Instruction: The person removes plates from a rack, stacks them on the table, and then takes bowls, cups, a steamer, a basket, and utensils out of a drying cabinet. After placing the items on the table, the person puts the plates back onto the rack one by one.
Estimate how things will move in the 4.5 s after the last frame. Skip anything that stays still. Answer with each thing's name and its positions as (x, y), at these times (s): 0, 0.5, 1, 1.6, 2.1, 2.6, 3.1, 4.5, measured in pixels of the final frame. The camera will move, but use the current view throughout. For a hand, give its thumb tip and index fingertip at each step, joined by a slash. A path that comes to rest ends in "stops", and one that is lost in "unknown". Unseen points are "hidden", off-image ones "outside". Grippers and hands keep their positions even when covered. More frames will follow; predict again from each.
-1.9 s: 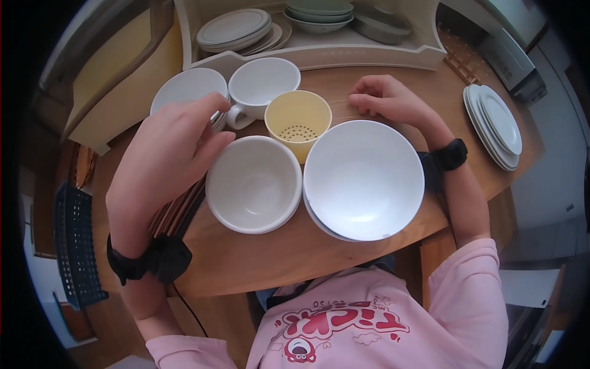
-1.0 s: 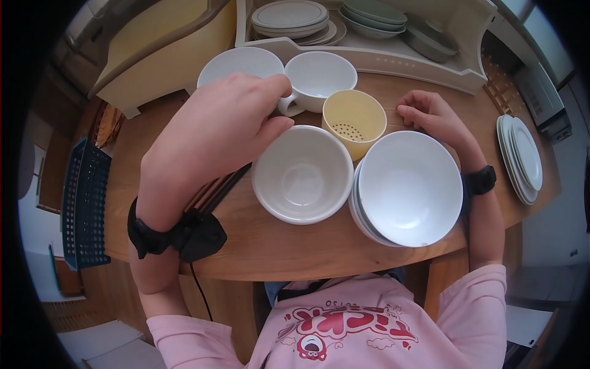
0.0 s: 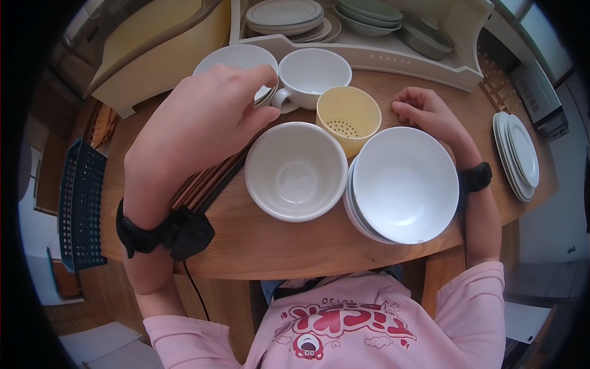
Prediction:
oval wicker basket: (102, 125) (102, 125) (102, 125) (102, 125) (102, 125) (102, 125) (102, 125) (64, 70)
left hand: (269, 110)/(270, 85) (258, 99)/(258, 73) unknown

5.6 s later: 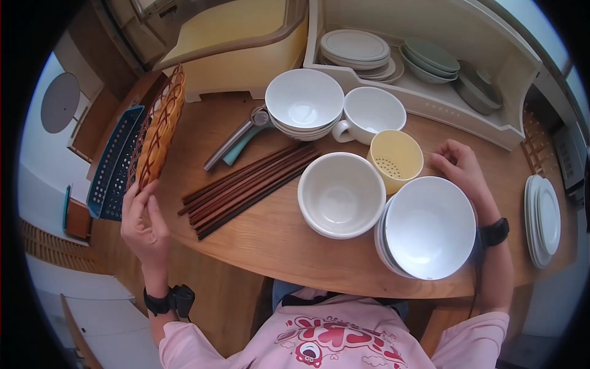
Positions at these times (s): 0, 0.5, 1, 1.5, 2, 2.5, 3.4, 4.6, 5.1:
oval wicker basket: (159, 129) (173, 142) (190, 148) stops
metal garlic press: (237, 137) (237, 137) (237, 137) (248, 126) (228, 129) (168, 142) (177, 148) hidden hidden
teal peeler: (242, 144) (242, 144) (242, 144) (254, 131) (237, 129) (178, 137) (195, 148) (190, 124) (196, 131)
left hand: (149, 197)/(153, 183) (174, 196)/(178, 186) (186, 179)/(188, 177) (252, 140)/(240, 128) (246, 127)/(243, 124) (182, 135)/(181, 132) (182, 134)/(181, 142) (194, 129)/(182, 133) (211, 136)/(197, 126)

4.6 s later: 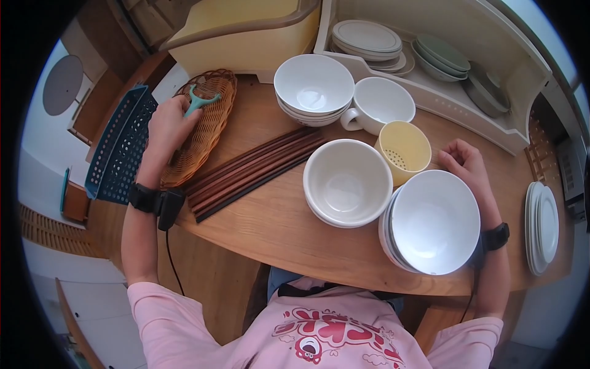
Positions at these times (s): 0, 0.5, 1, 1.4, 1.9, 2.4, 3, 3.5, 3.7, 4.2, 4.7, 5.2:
teal peeler: (195, 105) (200, 112) (191, 122) stops
bunch of brown chopsticks: (252, 171) (252, 171) (252, 171) (265, 164) (260, 167) (249, 160) (229, 153) (98, 95) (106, 102) (130, 115) hidden hidden
left hand: (198, 110)/(185, 113) (216, 116)/(202, 106) (279, 181)/(265, 142) (265, 180)/(256, 146) (251, 182)/(254, 147) (238, 168)/(254, 143) (227, 166)/(242, 135) (108, 74)/(109, 53) (111, 89)/(107, 74) (129, 125)/(130, 128) (132, 135)/(134, 133) (133, 136)/(138, 145)

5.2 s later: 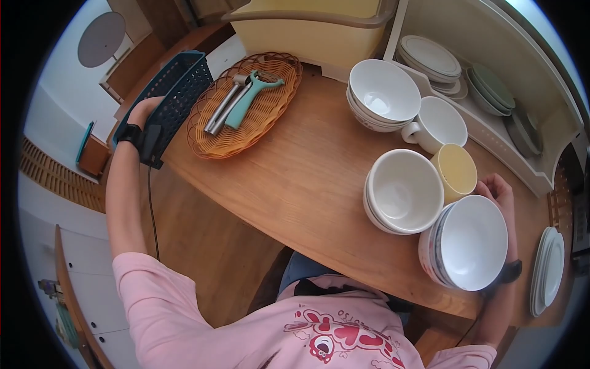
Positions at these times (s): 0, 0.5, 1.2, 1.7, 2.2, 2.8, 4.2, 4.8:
oval wicker basket: (244, 105) (244, 105) (244, 105) (245, 105) (171, 82) (176, 37) (218, 46) (219, 53)
metal garlic press: (227, 103) (227, 103) (227, 103) (225, 102) (151, 77) (163, 40) hidden (218, 55)
teal peeler: (246, 98) (246, 98) (246, 98) (247, 99) (163, 69) (174, 33) hidden (232, 50)
left hand: (175, 99)/(179, 110) (168, 99)/(173, 114) (180, 108)/(173, 119) (195, 129)/(204, 123) (115, 118)/(131, 102) (138, 59)/(143, 58) (207, 44)/(212, 47) (197, 45)/(194, 49)

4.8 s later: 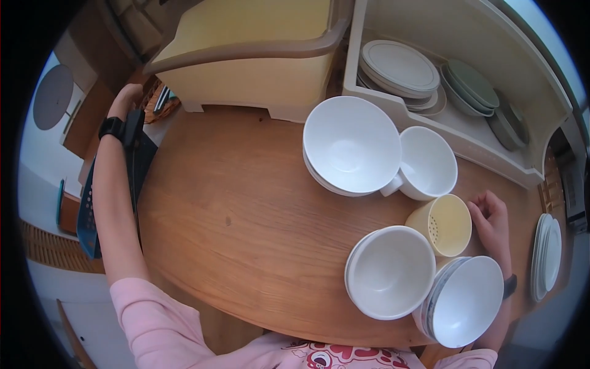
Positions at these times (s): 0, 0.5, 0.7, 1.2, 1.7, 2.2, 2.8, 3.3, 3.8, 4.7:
oval wicker basket: (159, 101) (170, 114) (170, 114) (170, 114) (170, 114) (170, 114) (170, 114) hidden hidden hidden
teal peeler: (171, 95) (183, 113) (183, 113) (183, 113) (183, 113) (183, 113) hidden hidden hidden hidden
yellow dish cabinet with clear lid: (254, 55) (254, 55) (254, 55) (254, 55) (254, 55) (254, 55) (254, 55) (264, 40) (252, 68) (229, 112)
left hand: (137, 93)/(136, 98) (92, 74)/(89, 66) unknown
right hand: (471, 205)/(475, 210) (471, 208)/(474, 208) (471, 208)/(472, 206) (481, 219)/(481, 214) (502, 267)/(501, 257) (470, 314)/(474, 274) (472, 266)/(462, 241) (472, 252)/(463, 242) stops

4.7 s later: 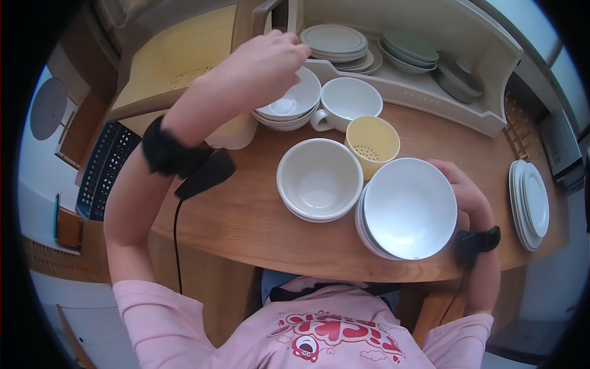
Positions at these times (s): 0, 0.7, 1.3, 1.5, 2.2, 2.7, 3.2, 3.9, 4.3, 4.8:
small white patterned bowl: (289, 96) (285, 95) (301, 74) (304, 30) (158, 67) (168, 79) (175, 73) (178, 65) stops
left hand: (292, 74)/(300, 54) (281, 65)/(280, 65) (292, 41)/(299, 36) outside (136, 70)/(140, 62) (152, 83)/(154, 86) (163, 81)/(164, 79) (153, 13)/(152, 12) (293, 77)/(295, 65) (274, 70)/(277, 68)

